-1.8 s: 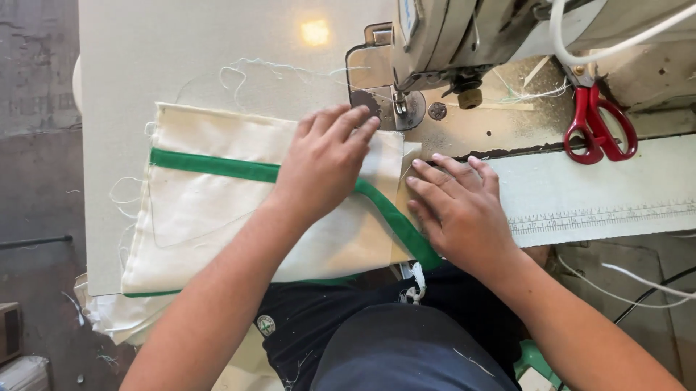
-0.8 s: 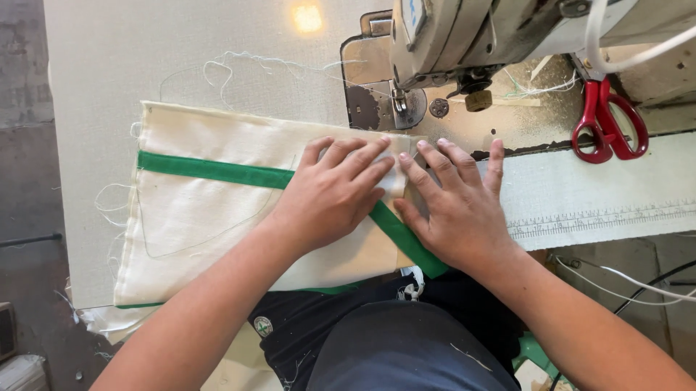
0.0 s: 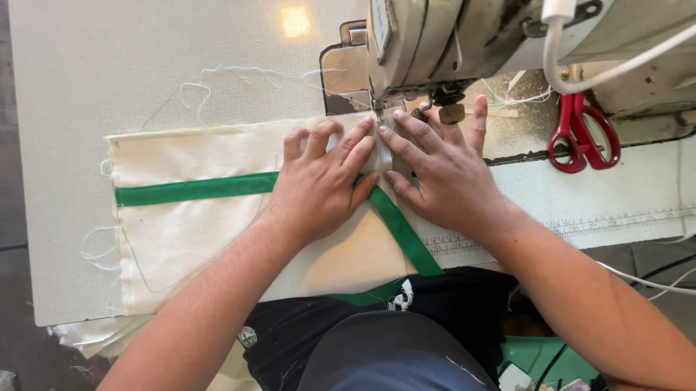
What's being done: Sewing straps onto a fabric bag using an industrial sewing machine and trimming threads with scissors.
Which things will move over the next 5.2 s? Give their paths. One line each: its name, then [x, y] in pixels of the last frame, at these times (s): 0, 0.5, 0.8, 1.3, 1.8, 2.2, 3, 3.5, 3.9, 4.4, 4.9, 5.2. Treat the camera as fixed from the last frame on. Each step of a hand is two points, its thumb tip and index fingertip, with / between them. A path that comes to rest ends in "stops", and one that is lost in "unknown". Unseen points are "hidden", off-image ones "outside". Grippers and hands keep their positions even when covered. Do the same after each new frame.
cream fabric bag with green straps: [261, 239] [259, 241] [259, 241] [260, 237] [257, 235] [258, 238] [289, 215] [298, 210] [261, 252] [264, 237] [277, 233] [272, 241]
left hand: [377, 174]/[371, 139] [378, 175]/[370, 140] [377, 176]/[371, 137] [376, 178]/[368, 136] [377, 175]/[372, 131] [374, 162]/[370, 119] [159, 290]/[126, 253] [111, 286]/[75, 243] [198, 356]/[150, 249] [146, 278]/[83, 257] [177, 357]/[184, 328] [151, 381]/[155, 352]
right hand: [383, 172]/[378, 127] [384, 158]/[388, 122] [391, 114]/[393, 116] [413, 120]/[409, 127] [676, 118]/[661, 168] [491, 285]/[475, 275] [433, 277]/[425, 265] [455, 303]/[443, 286] outside/[349, 350] [388, 302]/[386, 267] [400, 329]/[392, 309] [410, 336]/[395, 319]

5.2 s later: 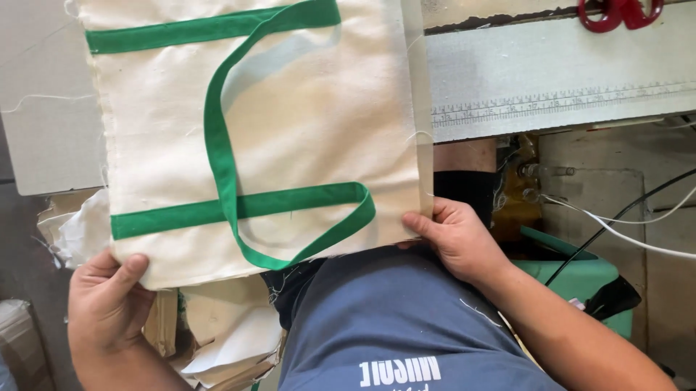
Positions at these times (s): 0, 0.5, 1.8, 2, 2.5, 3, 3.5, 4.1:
cream fabric bag with green straps: [261, 119] [260, 117] [258, 99] [252, 93] [238, 38] [231, 13] [237, 14] [240, 7]
left hand: [142, 259]/[145, 236] [138, 262]/[138, 252] [406, 111]/[384, 39] [404, 113]/[381, 35] [394, 50]/outside [392, 57]/outside [384, 145]/[373, 106] [394, 127]/[382, 42]
right hand: [406, 220]/[392, 210] [422, 233]/[416, 221] [440, 148]/[420, 131] [431, 157]/[413, 133] [408, 127]/[399, 84] [404, 120]/[397, 87] [416, 164]/[408, 153] [412, 164]/[408, 142]

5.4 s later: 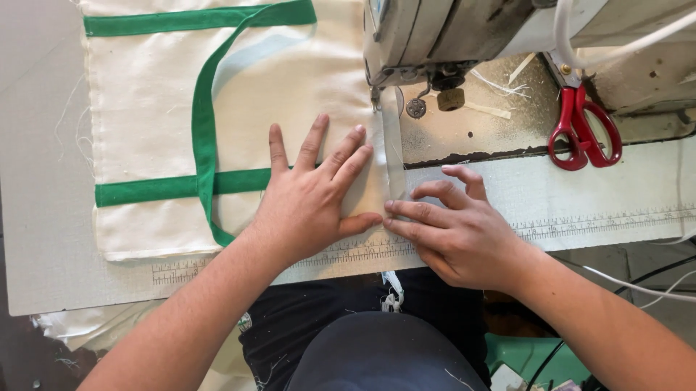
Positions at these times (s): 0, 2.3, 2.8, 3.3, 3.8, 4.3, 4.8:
cream fabric bag with green straps: [245, 103] outside [199, 3] [83, 76] [120, 206] [119, 236] [137, 247]
red-handled scissors: [575, 106] [575, 106] [575, 106] [575, 106] [559, 136] [397, 328] [403, 310]
left hand: [380, 220]/[369, 143] [370, 91]/[361, 18] [363, 80]/[354, 21] [251, 99]/[216, 43] [311, 221]/[273, 146] [326, 237]/[260, 167] [336, 262]/[276, 184]

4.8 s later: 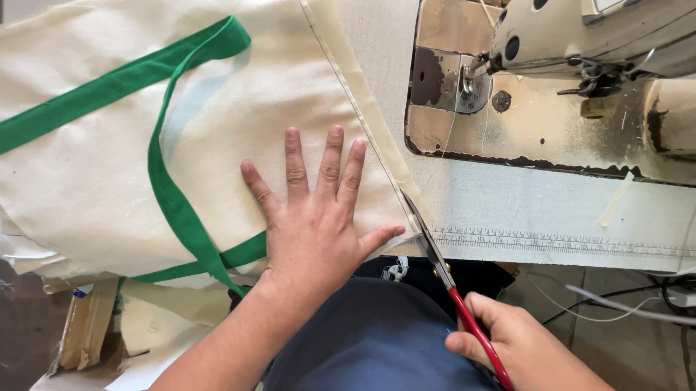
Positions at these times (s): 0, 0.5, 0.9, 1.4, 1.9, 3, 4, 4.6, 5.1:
cream fabric bag with green straps: [196, 174] [217, 188] [224, 198] [229, 200] [239, 225] [255, 228] [252, 223] [178, 220] [197, 200]
red-handled scissors: [452, 291] [447, 291] [448, 297] [439, 288] [439, 289] [417, 270] [409, 228] [463, 238] [499, 200]
left hand: [406, 233]/[362, 138] [421, 270]/[382, 180] [373, 158]/[331, 34] [378, 185]/[340, 67] [389, 239]/[354, 126] [396, 295]/[368, 185] [400, 298]/[373, 190] [316, 324]/[340, 256] [297, 129]/[256, 52]
right hand: [442, 337]/[480, 341] [440, 348]/[456, 341] [453, 349]/[463, 348] [432, 335]/[460, 339] [433, 339]/[461, 340] [419, 330]/[425, 316] [415, 283]/[431, 287] [497, 284]/[527, 258] [497, 247]/[544, 241]

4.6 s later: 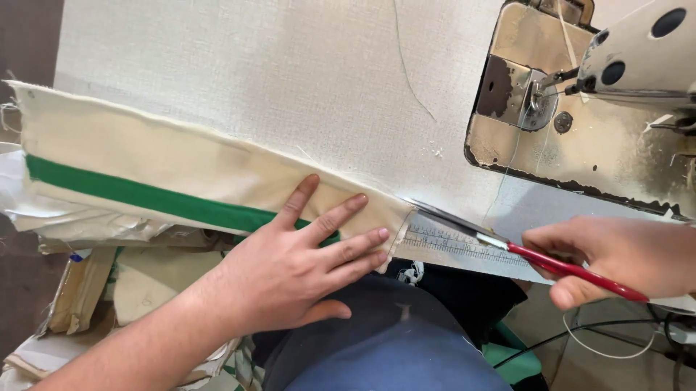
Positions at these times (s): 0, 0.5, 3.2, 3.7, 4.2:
cream fabric bag with green straps: [223, 195] [243, 176] hidden hidden hidden
red-handled scissors: [511, 248] [543, 212] [648, 142] [674, 183] [674, 183]
white fabric panel: [180, 332] [180, 332] [163, 344] [141, 296] outside
left hand: [353, 318]/[386, 252] [361, 115]/[325, 28] [220, 327]/[220, 333] unknown
right hand: [538, 298]/[566, 275] [529, 260]/[578, 259] [646, 132]/[643, 127] [550, 80]/[552, 80] [658, 82]/outside

